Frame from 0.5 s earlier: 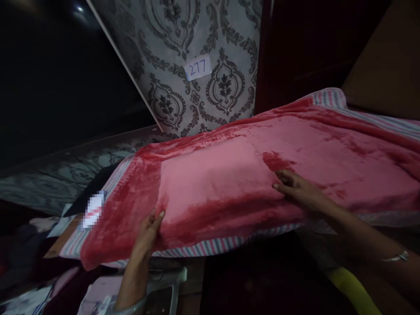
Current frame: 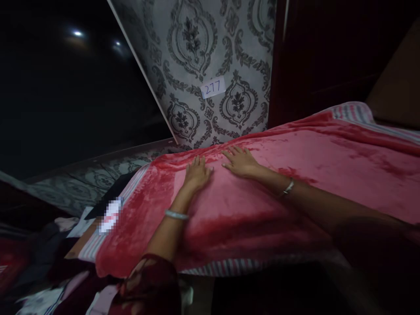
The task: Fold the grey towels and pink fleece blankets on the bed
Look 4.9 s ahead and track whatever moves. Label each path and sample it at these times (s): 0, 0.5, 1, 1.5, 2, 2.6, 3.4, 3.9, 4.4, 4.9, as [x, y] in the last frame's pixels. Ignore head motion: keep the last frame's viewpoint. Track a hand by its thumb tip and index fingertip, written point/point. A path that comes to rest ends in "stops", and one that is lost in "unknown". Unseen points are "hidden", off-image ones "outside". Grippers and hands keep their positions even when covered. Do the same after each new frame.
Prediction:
small folded pink fleece blanket: [233, 203] [233, 203] [233, 203] [233, 203] [233, 203] [233, 203] [233, 203] [233, 203] [233, 203] [226, 198]
left hand: [211, 171]/[204, 161] [212, 176]/[204, 169] [198, 178]/[188, 174] [194, 180]/[187, 179] [192, 180]/[186, 179] [189, 179]/[185, 176] [189, 177]/[184, 175] [189, 176]/[184, 175] [197, 217]/[193, 201] [174, 233]/[170, 224]
right hand: [224, 167]/[223, 155] [226, 172]/[227, 163] [227, 173]/[227, 164] [227, 176]/[227, 167] [227, 176]/[225, 166] [227, 173]/[227, 164] [229, 170]/[228, 162] [248, 168]/[249, 158] [277, 213]/[267, 189] [315, 222]/[303, 212]

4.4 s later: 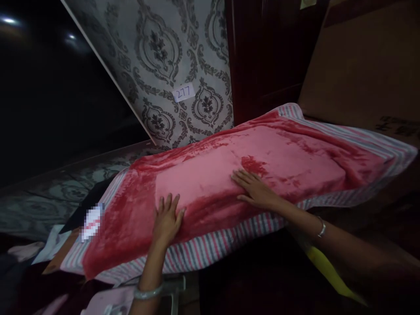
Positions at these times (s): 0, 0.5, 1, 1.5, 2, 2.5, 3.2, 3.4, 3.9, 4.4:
left hand: [179, 207]/[175, 194] [160, 222]/[156, 218] [162, 228]/[160, 224] [163, 227]/[162, 227] [158, 223]/[159, 223] [156, 228]/[156, 226] [185, 169]/[180, 163] [184, 174]/[179, 168] [183, 174]/[177, 169] [173, 179]/[166, 176]
right hand: [240, 191]/[233, 175] [263, 192]/[257, 188] [256, 189]/[253, 185] [251, 192]/[249, 188] [256, 185]/[258, 186] [255, 188]/[258, 190] [204, 160]/[204, 153] [207, 164]/[207, 158] [208, 164]/[208, 157] [216, 162]/[216, 156]

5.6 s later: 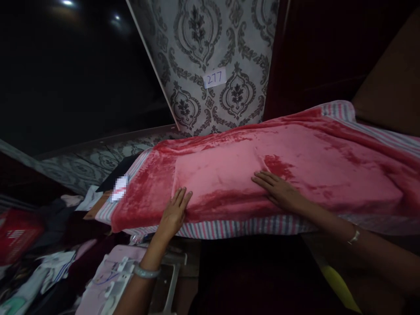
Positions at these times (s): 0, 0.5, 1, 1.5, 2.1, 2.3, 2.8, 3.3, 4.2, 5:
small folded pink fleece blanket: [220, 180] [220, 158] [239, 169] [231, 181] stops
left hand: [180, 210]/[191, 193] [165, 175]/[171, 163] [170, 136]/[168, 131] [213, 155]/[209, 149] [214, 160]/[209, 154] [203, 159]/[197, 154] [200, 160]/[195, 156] [235, 190]/[237, 175] [238, 203]/[239, 183] [227, 212]/[224, 188]
right hand: [266, 190]/[251, 179] [277, 149]/[264, 141] [270, 113]/[267, 107] [227, 151]/[226, 146] [230, 155]/[230, 149] [242, 150]/[242, 146] [245, 150]/[245, 146] [225, 164]/[217, 160] [217, 160]/[212, 153] [197, 166]/[195, 160]

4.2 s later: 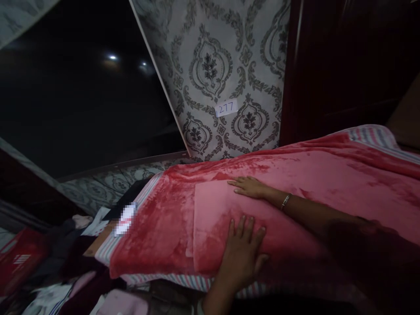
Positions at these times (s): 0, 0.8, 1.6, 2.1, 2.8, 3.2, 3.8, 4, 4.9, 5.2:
left hand: [264, 258]/[264, 229] [250, 266]/[244, 233] [224, 254]/[219, 229] [219, 248]/[217, 227] [312, 266]/[311, 234] [302, 261]/[308, 234] [274, 238]/[274, 215] [242, 215]/[242, 200] [232, 209]/[231, 196] [200, 226]/[195, 214]
right hand: [233, 192]/[227, 183] [210, 197]/[207, 188] [202, 210]/[196, 201] [198, 197]/[195, 190] [260, 200]/[249, 190] [256, 178]/[252, 174] [273, 192]/[267, 179] [274, 234]/[257, 213] [299, 225]/[287, 206] [325, 221]/[318, 203]

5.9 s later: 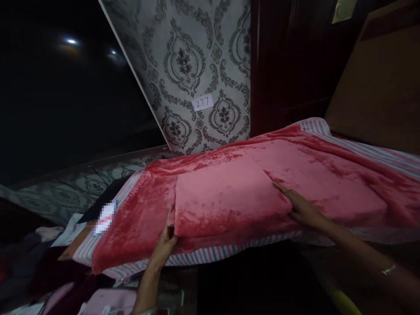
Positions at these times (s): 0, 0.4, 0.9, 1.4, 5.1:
small folded pink fleece blanket: [228, 198] [227, 197] [217, 178] [221, 200] [226, 207]
left hand: [181, 230]/[172, 207] [179, 214]/[177, 202] [153, 153]/[154, 154] [181, 176]/[177, 174] [185, 231]/[179, 219]
right hand: [288, 208]/[277, 183] [287, 205]/[267, 190] [277, 123]/[268, 127] [248, 156]/[246, 155] [257, 204]/[253, 204]

